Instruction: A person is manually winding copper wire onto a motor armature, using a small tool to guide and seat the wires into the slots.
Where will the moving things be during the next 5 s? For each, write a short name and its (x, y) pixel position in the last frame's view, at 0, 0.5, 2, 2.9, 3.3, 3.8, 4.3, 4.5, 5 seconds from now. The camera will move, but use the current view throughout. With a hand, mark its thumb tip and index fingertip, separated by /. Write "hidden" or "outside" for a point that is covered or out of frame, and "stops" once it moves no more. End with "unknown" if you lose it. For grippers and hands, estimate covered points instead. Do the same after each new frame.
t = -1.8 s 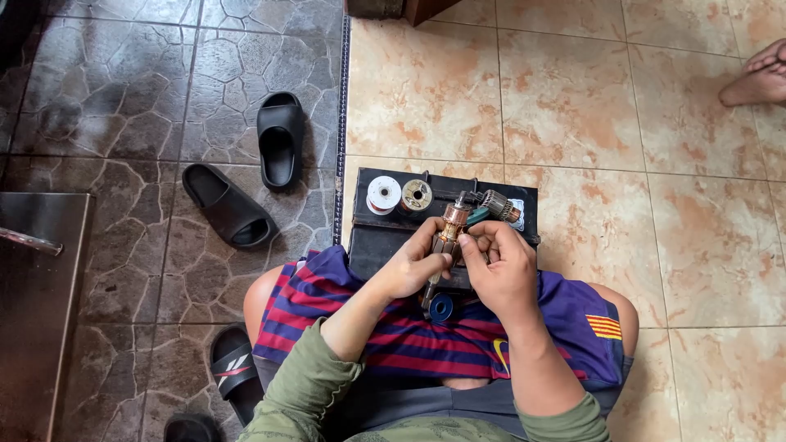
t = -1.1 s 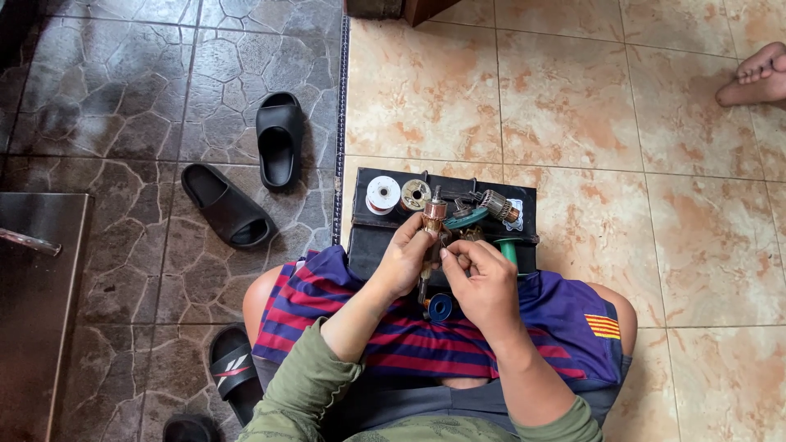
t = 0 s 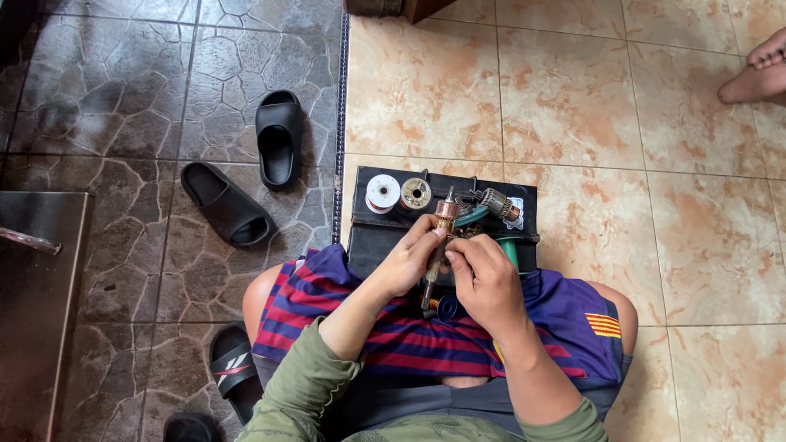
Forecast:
motor armature with copper commutator and long shaft: (438, 246) (438, 242) (428, 244) (441, 249) (444, 250) (429, 244) (426, 236) (426, 235) (440, 249)
left hand: (442, 229)/(450, 230) (445, 234)/(450, 232) (427, 235)/(440, 216) (443, 233)/(451, 233) (453, 242)/(456, 241) (433, 233)/(441, 230) (421, 217)/(428, 218) (422, 215)/(429, 215) (445, 233)/(452, 236)
right hand: (450, 250)/(445, 246) (450, 247)/(449, 244) (445, 296)/(444, 278) (449, 255)/(445, 251) (459, 240)/(461, 237) (442, 252)/(440, 249) (437, 268)/(436, 265) (434, 273)/(433, 271) (453, 253)/(450, 251)

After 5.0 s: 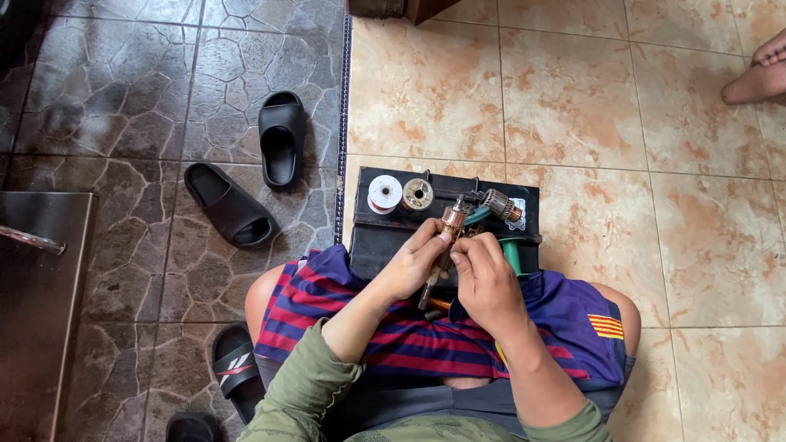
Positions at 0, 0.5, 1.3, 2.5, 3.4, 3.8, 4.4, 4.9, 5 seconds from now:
motor armature with copper commutator and long shaft: (442, 249) (441, 251) (429, 242) (433, 243) (444, 254) (459, 254) (461, 240) stops
left hand: (448, 233)/(454, 236) (448, 243)/(455, 239) (433, 233)/(441, 226) (434, 225)/(439, 225) (450, 243)/(456, 241) (463, 286)/(467, 251) (461, 266)/(475, 228) (464, 263)/(474, 243) (461, 256)/(475, 244)
right hand: (455, 253)/(452, 251) (452, 245)/(456, 245) (444, 252)/(446, 239) (438, 282)/(433, 279) (458, 254)/(458, 249) (464, 271)/(470, 269) (486, 279)/(485, 260) (475, 243)/(492, 254) (473, 248)/(490, 249)

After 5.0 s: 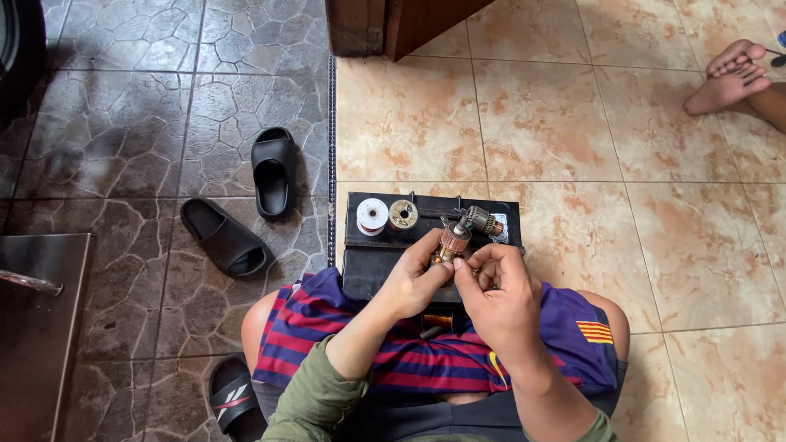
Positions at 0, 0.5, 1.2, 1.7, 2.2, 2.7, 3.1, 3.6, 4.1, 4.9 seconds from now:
motor armature with copper commutator and long shaft: (447, 254) (445, 256) (441, 259) (433, 256) (433, 251) (439, 255) (431, 249) (443, 261) (445, 263) (427, 255)
left hand: (451, 269)/(463, 257) (445, 264)/(460, 257) (439, 257)/(458, 246) (427, 243)/(445, 228) (423, 237)/(440, 222) (442, 246)/(448, 230) (427, 229)/(435, 227) (448, 249)/(455, 244) (453, 261)/(460, 251) (425, 240)/(434, 228)
right hand: (461, 261)/(477, 261) (455, 258)/(460, 257) (461, 260)/(460, 263) (446, 275)/(443, 268) (448, 312)/(442, 303) (456, 283)/(452, 278) (444, 295)/(446, 308) (460, 271)/(449, 273) (462, 250)/(470, 250) (442, 319)/(440, 314)

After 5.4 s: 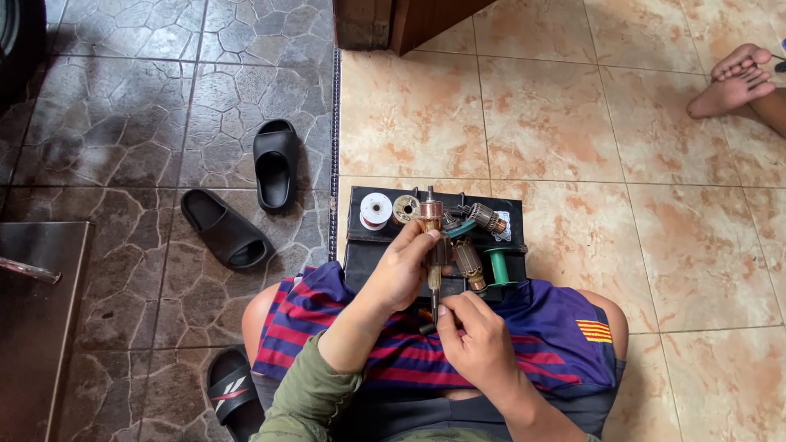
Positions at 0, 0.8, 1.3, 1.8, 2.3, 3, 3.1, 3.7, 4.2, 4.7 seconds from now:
motor armature with copper commutator and long shaft: (434, 250) (451, 261) (446, 259) (433, 251) (434, 257) (447, 262) (449, 263) (445, 261) (437, 258) (438, 255)
left hand: (434, 234)/(444, 223) (454, 262)/(465, 249) (453, 249)/(461, 243) (432, 237)/(443, 222) (426, 240)/(440, 228) (450, 248)/(460, 248) (451, 249)/(461, 248) (445, 249)/(457, 248) (434, 237)/(444, 241) (432, 237)/(445, 234)
right hand: (444, 312)/(439, 308) (472, 249)/(467, 247) (464, 248)/(468, 253) (446, 293)/(446, 283) (453, 312)/(447, 288) (460, 265)/(456, 263) (461, 263)/(456, 258) (465, 259)/(463, 261) (455, 271)/(451, 272) (450, 295)/(446, 284)

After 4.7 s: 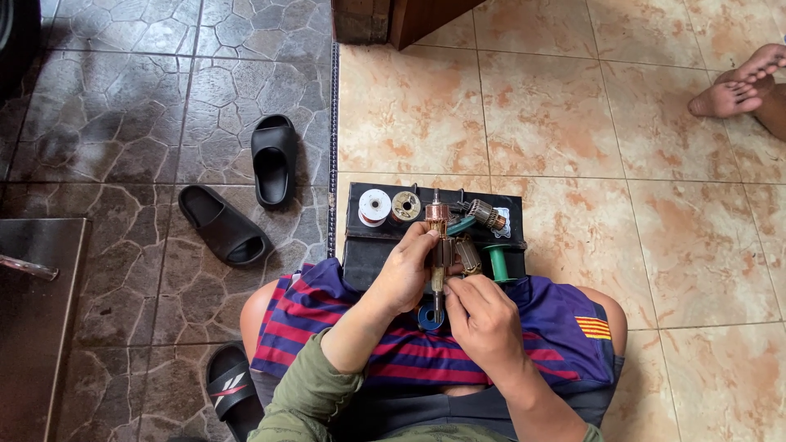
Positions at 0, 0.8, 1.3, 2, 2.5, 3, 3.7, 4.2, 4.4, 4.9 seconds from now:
left hand: (432, 233)/(446, 230) (456, 242)/(462, 243) (455, 248)/(457, 250) (445, 237)/(453, 241) (422, 226)/(441, 220) (437, 235)/(451, 225) (452, 239)/(460, 240) (451, 240)/(457, 244) (445, 239)/(453, 242) (424, 221)/(437, 222)
right hand: (451, 292)/(446, 281) (464, 262)/(462, 259) (463, 252)/(459, 249) (460, 254)/(469, 246) (444, 304)/(440, 289) (447, 288)/(444, 283) (464, 251)/(461, 249) (465, 244)/(466, 243) (466, 247)/(466, 248) (451, 267)/(447, 263)

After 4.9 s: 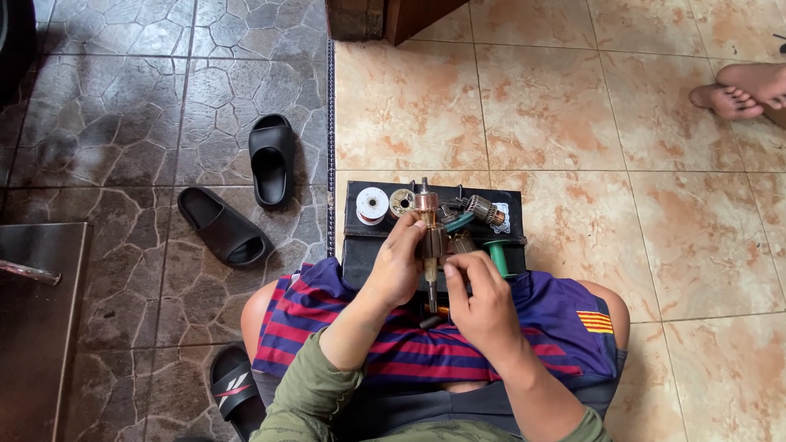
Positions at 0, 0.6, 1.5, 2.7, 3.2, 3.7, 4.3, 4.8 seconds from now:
motor armature with copper commutator and long shaft: (430, 243) (432, 246) (442, 253) (436, 248) (435, 244) (440, 251) (448, 256) (449, 257)
left hand: (421, 220)/(435, 220) (422, 226)/(438, 222) (447, 231)/(457, 235) (425, 226)/(441, 226) (423, 224)/(442, 219) (446, 237)/(455, 239) (450, 241)/(459, 246) (454, 245)/(460, 249)
right hand: (449, 266)/(445, 261) (445, 298)/(440, 288) (456, 242)/(454, 240) (447, 265)/(445, 260) (450, 279)/(449, 270) (451, 266)/(445, 262) (460, 256)/(453, 253) (467, 249)/(455, 250)

